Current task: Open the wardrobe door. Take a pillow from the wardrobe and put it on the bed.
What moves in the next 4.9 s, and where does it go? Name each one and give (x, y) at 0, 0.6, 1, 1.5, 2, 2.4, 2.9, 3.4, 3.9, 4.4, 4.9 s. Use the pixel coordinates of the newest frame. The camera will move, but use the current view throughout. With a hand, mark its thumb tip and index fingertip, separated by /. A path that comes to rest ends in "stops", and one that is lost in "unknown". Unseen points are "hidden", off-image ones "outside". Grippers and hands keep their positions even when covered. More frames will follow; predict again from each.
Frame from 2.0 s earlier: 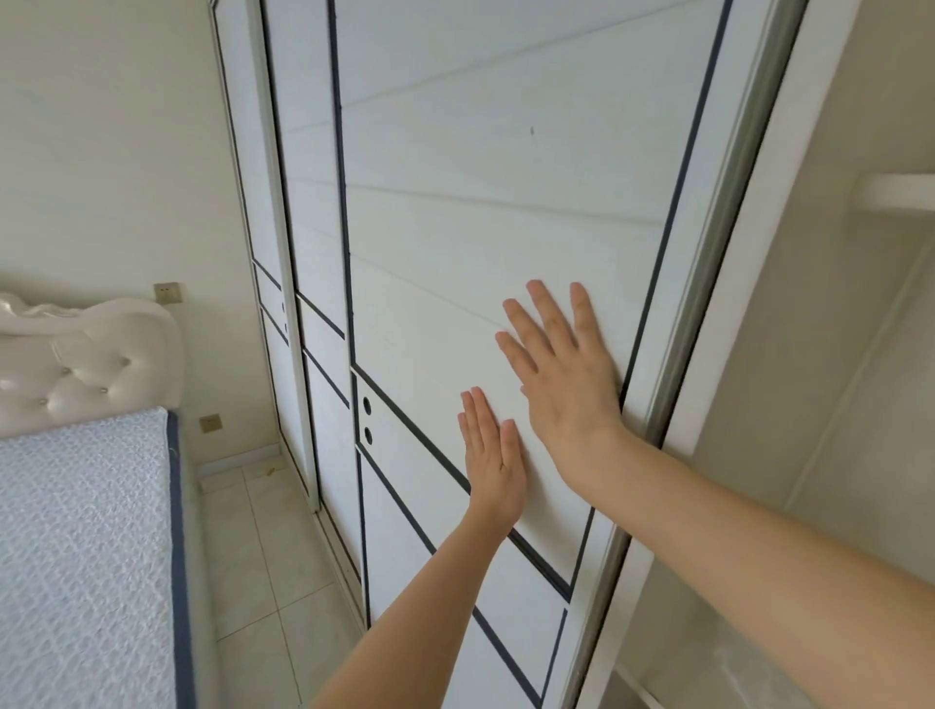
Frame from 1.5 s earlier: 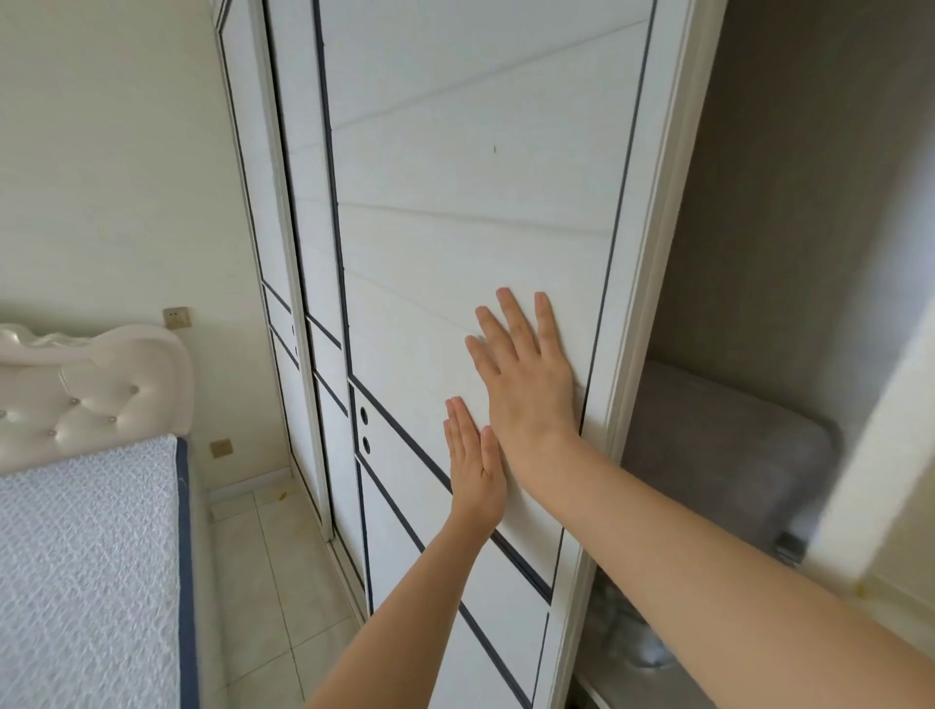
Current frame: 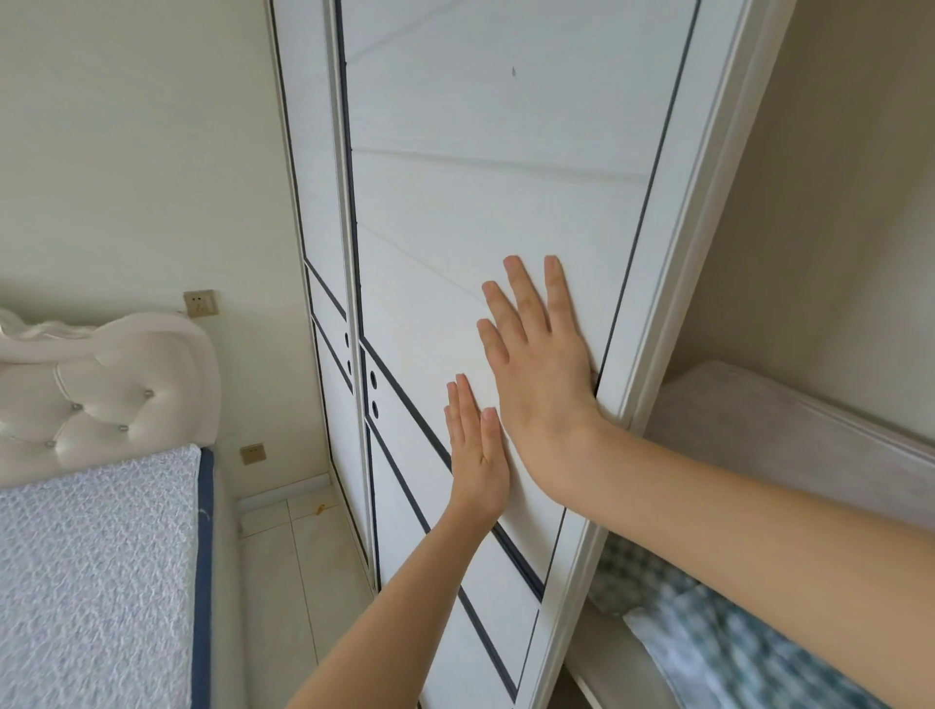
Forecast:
white sliding wardrobe door with black trim: (475, 300) (437, 289) (438, 302) (622, 485) stops
pale pink pillow with blue quilted patch: (796, 453) (796, 453) (796, 453) (796, 453) (796, 453) (796, 453) outside outside outside outside outside
left hand: (496, 414)/(460, 373) (465, 393)/(444, 361) (468, 390)/(447, 359) (464, 439)/(483, 402) (785, 596)/(809, 593) (840, 553)/(862, 533) (839, 595)/(844, 548) (789, 634)/(803, 585) outside/(822, 485) outside/(820, 538) outside/(815, 573)
right hand: (486, 379)/(463, 301) (473, 358)/(445, 288) (457, 348)/(455, 290) (596, 453)/(582, 407) (893, 651)/(895, 602) outside outside outside outside outside outside

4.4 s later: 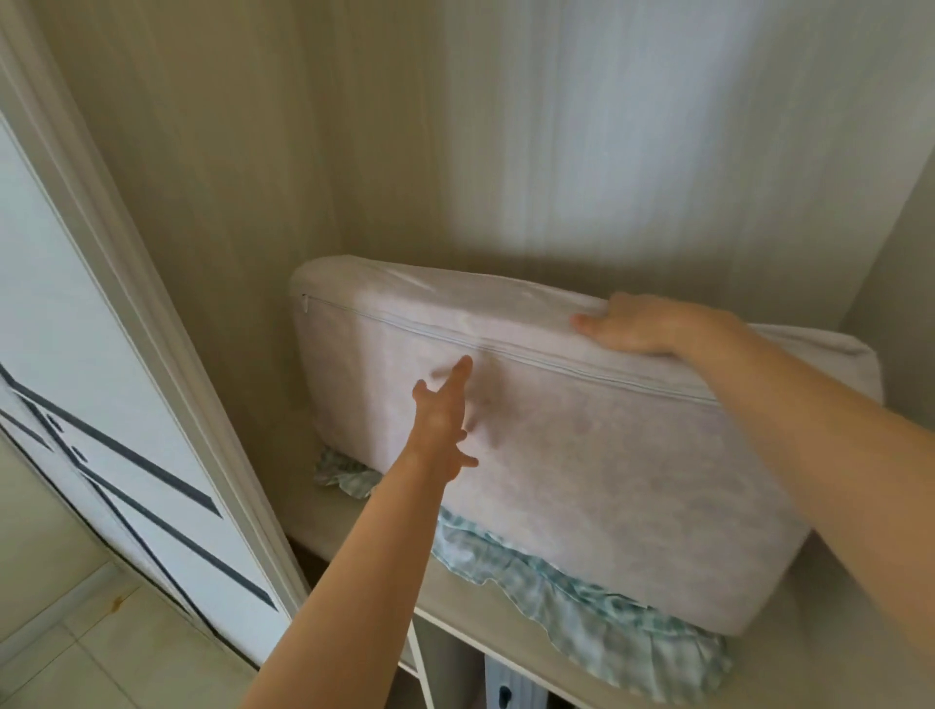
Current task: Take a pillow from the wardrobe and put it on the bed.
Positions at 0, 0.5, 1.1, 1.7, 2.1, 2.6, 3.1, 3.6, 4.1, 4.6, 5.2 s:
pale pink pillow with blue quilted patch: (555, 446) (551, 462) (444, 608) (458, 600) (434, 582) (391, 621) outside hidden outside outside outside
left hand: (470, 358)/(418, 381) (447, 386)/(401, 404) (335, 505)/(288, 477) (394, 497)/(300, 464) (441, 579)/(357, 444) outside unknown
right hand: (571, 318)/(615, 306) (540, 355)/(561, 361) (422, 544)/(458, 555) (508, 474)/(510, 501) (525, 496)/(490, 562) (462, 580)/(390, 613) outside outside outside outside outside

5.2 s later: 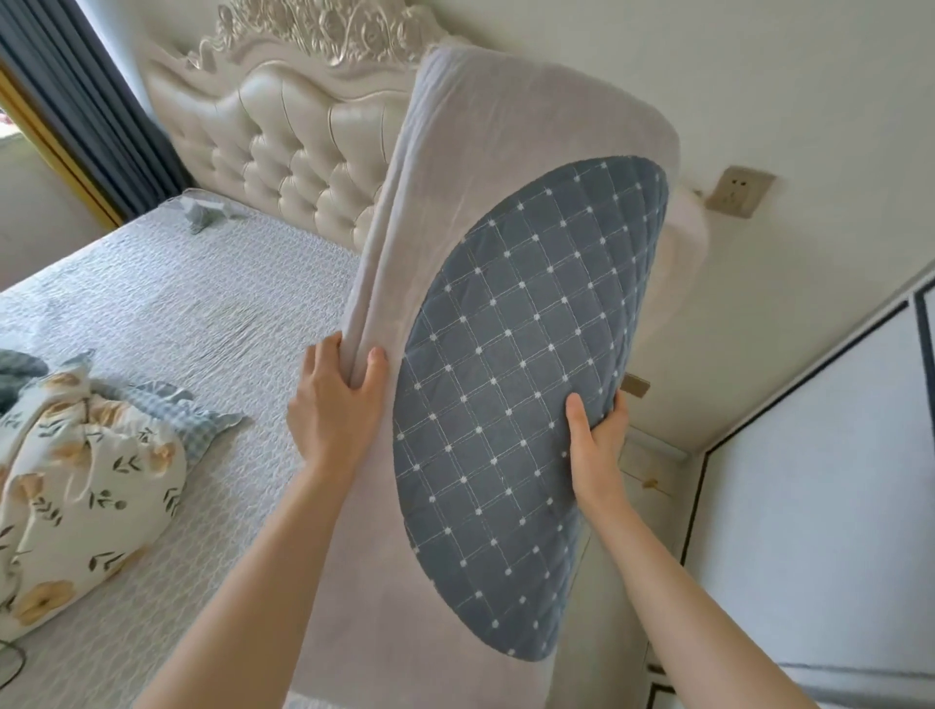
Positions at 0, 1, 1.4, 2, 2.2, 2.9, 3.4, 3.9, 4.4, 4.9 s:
pale pink pillow with blue quilted patch: (489, 387) (449, 384) (411, 405) (418, 387) (421, 390) (432, 382) (423, 343) (432, 353) stops
left hand: (371, 348)/(347, 343) (435, 272)/(425, 266) (443, 300)/(440, 283) (422, 386)/(415, 374) (409, 387)/(374, 395) (414, 358)/(391, 392) (428, 342)/(385, 367) (443, 357)/(407, 385) (447, 386)/(436, 383) (454, 473)/(453, 467)
right hand: (569, 394)/(614, 385) (529, 386)/(491, 398) (475, 410)/(446, 411) (446, 352)/(444, 376) (446, 324)/(448, 330) (449, 303)/(458, 299) (460, 309)/(457, 291) (480, 321)/(473, 300) (472, 336)/(460, 330) (449, 399)/(435, 401)

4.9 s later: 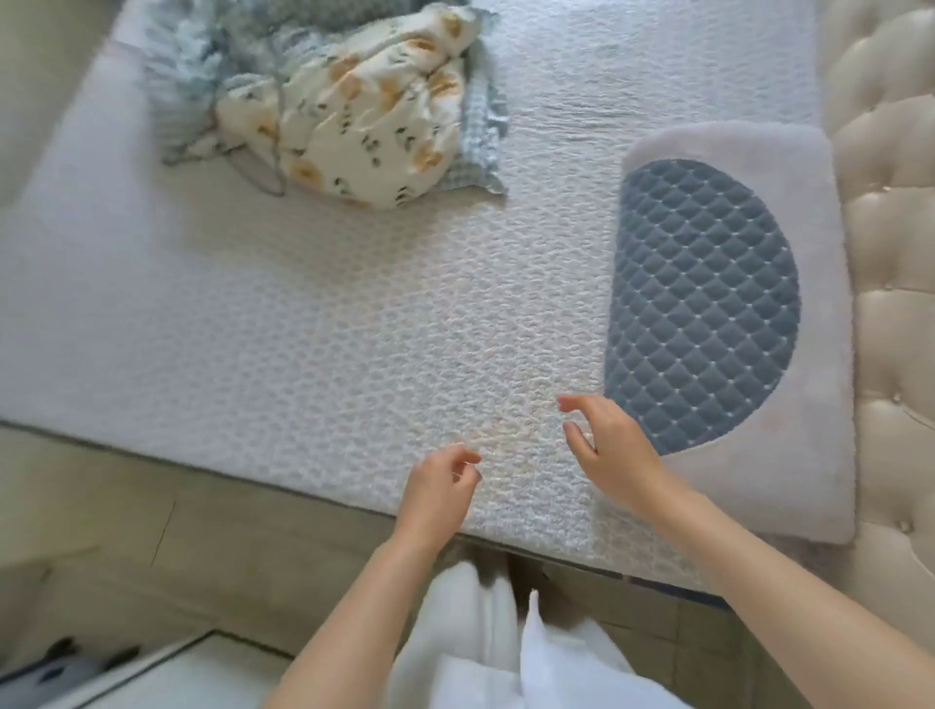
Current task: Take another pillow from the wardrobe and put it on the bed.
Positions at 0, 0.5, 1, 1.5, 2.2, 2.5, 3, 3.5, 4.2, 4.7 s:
left hand: (469, 470)/(482, 464) (262, 690)/(274, 666) outside outside outside outside outside outside outside unknown
right hand: (566, 424)/(559, 404) (314, 554)/(302, 529) (47, 661)/(42, 643) outside outside outside outside outside outside outside

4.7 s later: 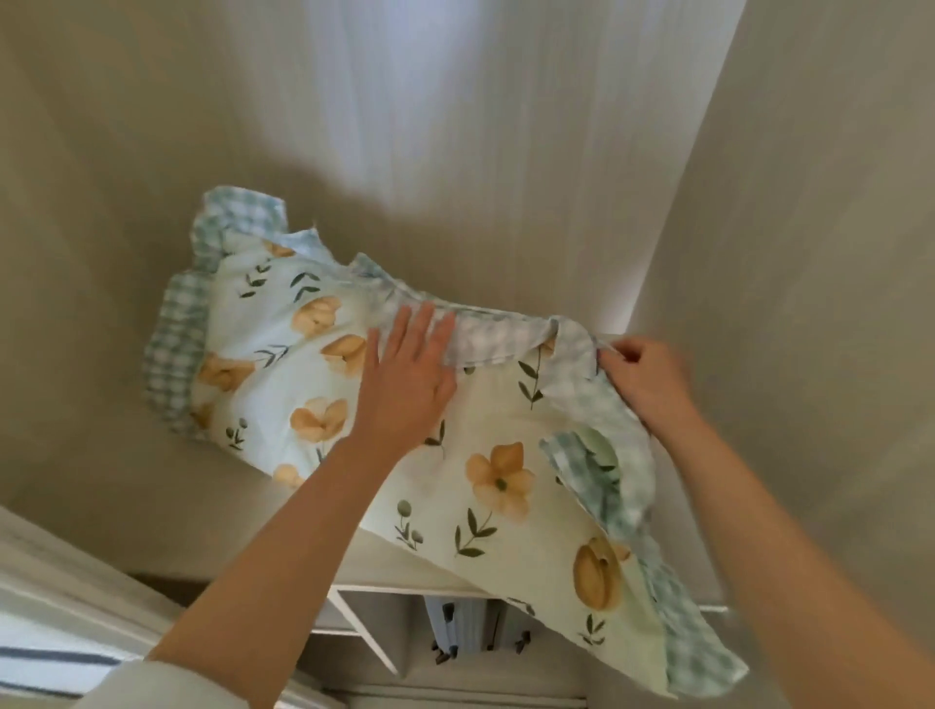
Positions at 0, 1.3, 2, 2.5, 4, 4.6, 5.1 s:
floral pillow with green gingham back: (431, 431) (450, 547) outside outside outside hidden hidden
left hand: (447, 362)/(444, 311) (365, 526)/(292, 554) outside unknown
right hand: (598, 350)/(601, 364) (472, 420)/(493, 418) (366, 695)/(411, 685) outside outside outside outside

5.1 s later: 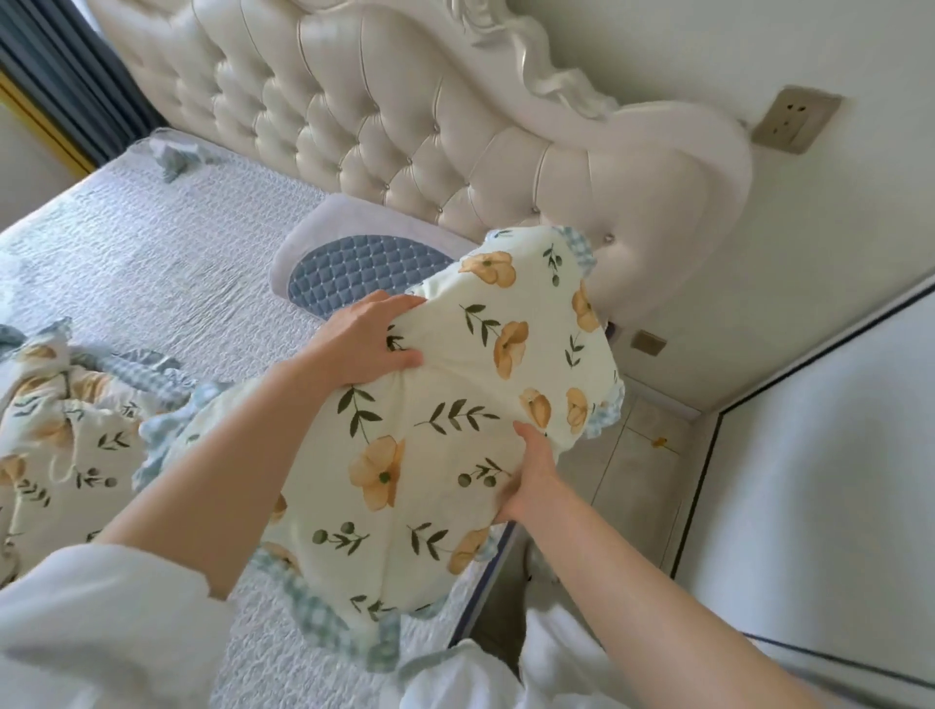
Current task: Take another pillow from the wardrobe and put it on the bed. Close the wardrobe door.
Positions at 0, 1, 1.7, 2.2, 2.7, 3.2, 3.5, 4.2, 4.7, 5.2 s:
floral pillow with green gingham back: (416, 424) (430, 313) (433, 341) (425, 338) (421, 307) (423, 308) (419, 312) (421, 284) (421, 284) hidden
left hand: (421, 354)/(422, 297) (415, 258)/(415, 249) (399, 323)/(355, 356) (410, 299)/(381, 327) (389, 251)/(355, 275) (446, 280)/(395, 298) (444, 285)/(400, 306) (471, 357)/(452, 352) (465, 616)/(448, 605) outside
right hand: (501, 419)/(491, 446) (446, 254)/(425, 277) (446, 241)/(448, 230) (446, 227)/(462, 225) (453, 215)/(458, 200) (469, 225)/(472, 209) (471, 226)/(477, 210) (450, 307)/(433, 296) (427, 512)/(399, 512) outside

